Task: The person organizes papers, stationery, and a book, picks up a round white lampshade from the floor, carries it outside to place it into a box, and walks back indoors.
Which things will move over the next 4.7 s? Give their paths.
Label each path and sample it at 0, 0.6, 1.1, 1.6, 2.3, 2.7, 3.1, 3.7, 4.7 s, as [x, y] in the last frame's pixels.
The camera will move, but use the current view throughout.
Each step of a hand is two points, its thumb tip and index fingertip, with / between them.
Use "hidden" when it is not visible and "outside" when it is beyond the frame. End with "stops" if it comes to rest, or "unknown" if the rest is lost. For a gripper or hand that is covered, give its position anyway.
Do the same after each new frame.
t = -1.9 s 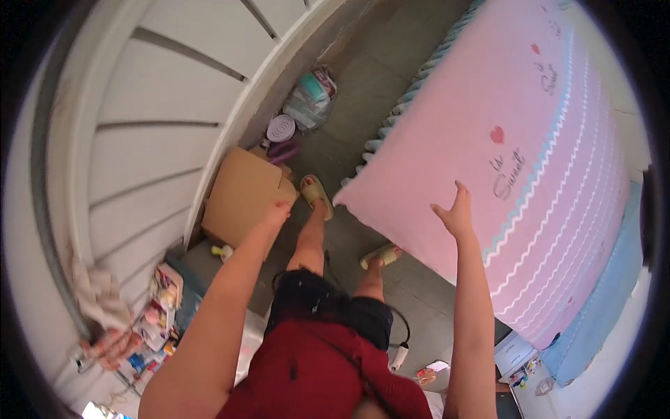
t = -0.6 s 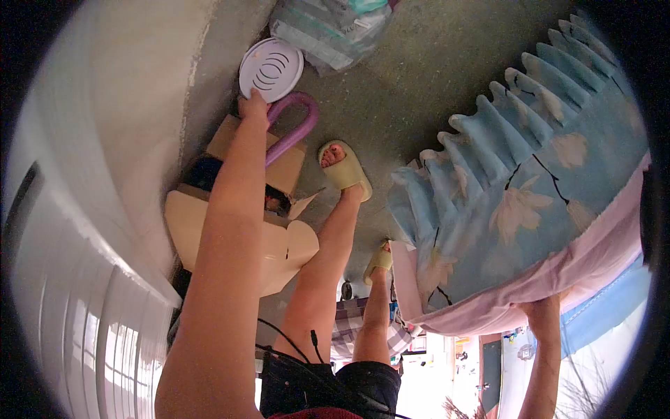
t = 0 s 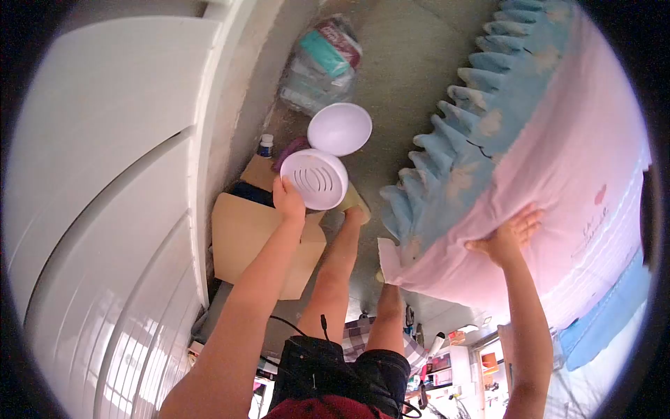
white lampshade half with slotted plate: [314, 179] [335, 224] [325, 202] [307, 188] [310, 208] [290, 289] outside outside outside
plain white lampshade dome: [339, 129] [339, 129] [339, 129] [330, 143] [332, 172] [334, 221] hidden outside outside
left hand: [284, 174]/[286, 173] [301, 220]/[304, 217] [313, 210]/[310, 205] [317, 217]/[313, 210] [302, 237]/[295, 227] [278, 285]/[276, 274] outside/[274, 413] outside outside
right hand: [469, 242]/[534, 202] [459, 227]/[519, 193] [359, 141]/[381, 109] [343, 148]/[347, 117] [336, 175]/[353, 155] [340, 178]/[350, 175] outside outside outside

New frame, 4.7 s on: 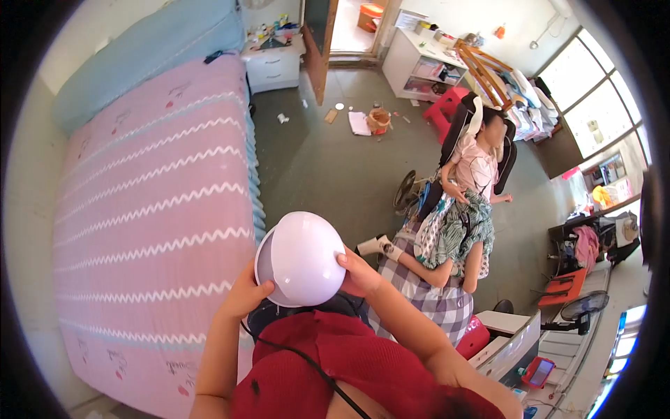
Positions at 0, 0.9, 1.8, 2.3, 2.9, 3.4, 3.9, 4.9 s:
white lampshade half with slotted plate: [267, 267] [371, 55] [416, 18] [404, 6] outside outside outside outside
plain white lampshade dome: [308, 258] [389, 54] [427, 23] [413, 10] hidden hidden hidden hidden
left hand: [275, 278]/[272, 250] [371, 41]/[383, 55] [420, 16]/[412, 15] [407, 4]/[399, 3] outside outside outside outside
right hand: [338, 253]/[315, 233] [401, 50]/[405, 55] [424, 18]/[430, 27] [409, 7]/[415, 15] outside outside outside outside

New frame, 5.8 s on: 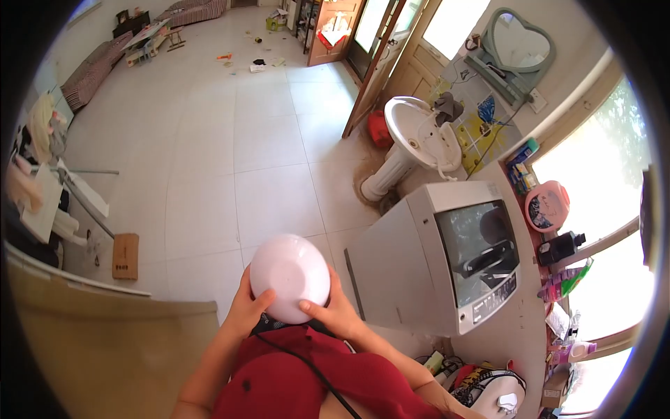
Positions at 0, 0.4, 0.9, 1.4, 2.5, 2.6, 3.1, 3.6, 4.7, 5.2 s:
white lampshade half with slotted plate: [290, 279] [307, 106] [298, 37] [333, 15] [387, 1] [389, 3] [417, 10] [433, 23] [452, 39] [469, 53]
plain white lampshade dome: hidden hidden hidden hidden [394, 4] [397, 6] [422, 11] [439, 23] hidden hidden
green screen door with metal frame: [372, 26] [372, 26] [372, 26] [372, 26] outside outside [435, 10] [455, 35] [386, 39] [384, 40]
left hand: [273, 288]/[263, 260] [299, 102]/[291, 105] [291, 32]/[287, 41] [329, 13]/[327, 17] outside/[386, 1] outside/[390, 2] [412, 7]/[419, 11] [426, 19]/[432, 24] [453, 36]/[452, 42] [471, 50]/[470, 57]
right hand: [298, 301]/[321, 259] [313, 105]/[329, 110] [301, 34]/[310, 41] [335, 12]/[345, 18] outside [402, 2]/outside [432, 14]/[434, 12] [439, 42]/[443, 41] [407, 47]/[406, 48] [464, 55]/[464, 61]

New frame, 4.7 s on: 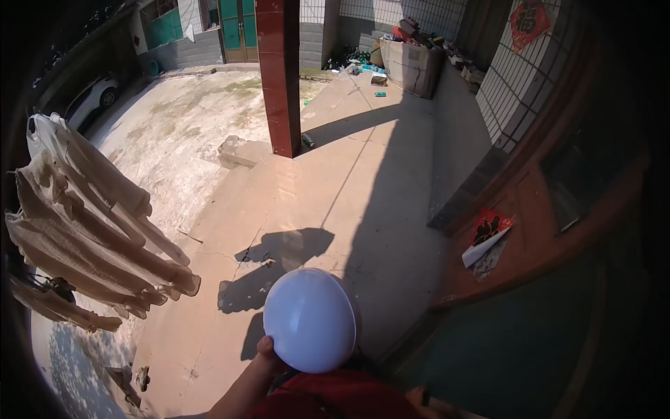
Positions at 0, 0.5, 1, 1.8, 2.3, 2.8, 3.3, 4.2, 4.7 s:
white lampshade half with slotted plate: [309, 321] [412, 124] [406, 56] [410, 34] [416, 30] [414, 27] [419, 28] [421, 29] [427, 30]
green screen door with metal frame: [513, 351] outside stops
left hand: [263, 336]/[299, 311] [382, 154]/[382, 163] [399, 79]/[393, 80] [406, 44]/[404, 46] [413, 38]/[410, 40] [412, 34]/[410, 36] [418, 33]/[417, 35] [419, 37]/[417, 33] [427, 40]/[431, 41]
right hand: [405, 393]/[407, 391] [421, 181]/[418, 181] [406, 88]/[418, 90] [415, 49]/[417, 55] [419, 41]/[420, 46] [417, 36]/[418, 40] [422, 35]/[423, 38] [420, 37]/[424, 36] [426, 42]/[428, 44]

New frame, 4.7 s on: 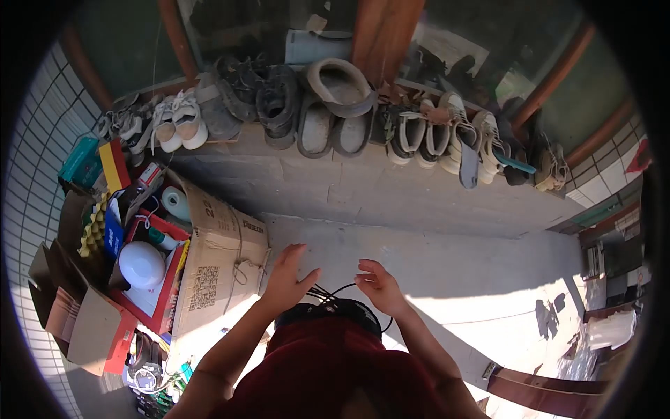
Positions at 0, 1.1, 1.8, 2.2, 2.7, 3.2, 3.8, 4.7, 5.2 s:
green screen door with metal frame: [599, 182] [599, 182] [599, 182] [599, 182] [599, 182] [599, 182] [612, 198] [609, 217] [587, 205]
left hand: [316, 271]/[303, 244] [578, 276]/[573, 273] [595, 236]/[593, 236] [613, 232]/[611, 231] [611, 210]/[610, 210] [611, 197]/[610, 197] [612, 193]/[611, 193] [609, 174]/[608, 174] [599, 154]/[598, 154]
right hand: [358, 278]/[361, 260] [577, 290]/[575, 290] [603, 245]/[601, 247] [609, 242]/[609, 243] [615, 210]/[615, 209] [612, 184]/[613, 183] [614, 197]/[616, 197] [600, 205]/[600, 204] [592, 173]/[591, 173]

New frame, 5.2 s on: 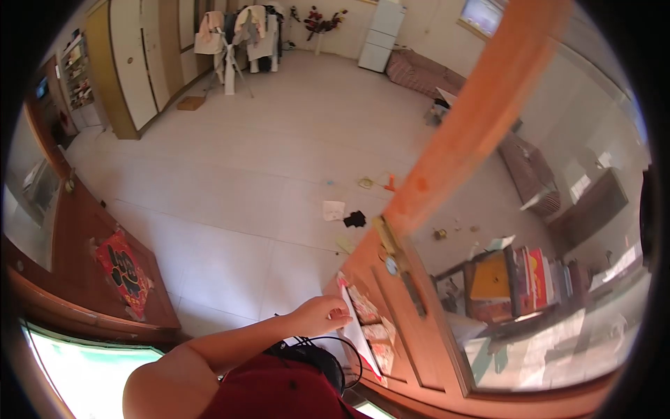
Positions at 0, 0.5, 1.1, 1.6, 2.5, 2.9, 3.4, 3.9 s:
left hand: [350, 317]/[345, 313] [234, 160]/[234, 163] [148, 107]/[148, 110] [125, 90]/[124, 92] [88, 92]/[88, 94] [74, 102]/[74, 104] [67, 102]/[66, 104] [58, 108]/[58, 110]
right hand: [373, 361]/[386, 353] [327, 277]/[337, 274] [230, 140]/[237, 140] [210, 124]/[215, 122] [136, 103]/[139, 104] [87, 100]/[88, 101] [97, 109]/[99, 108] [67, 107]/[67, 107]

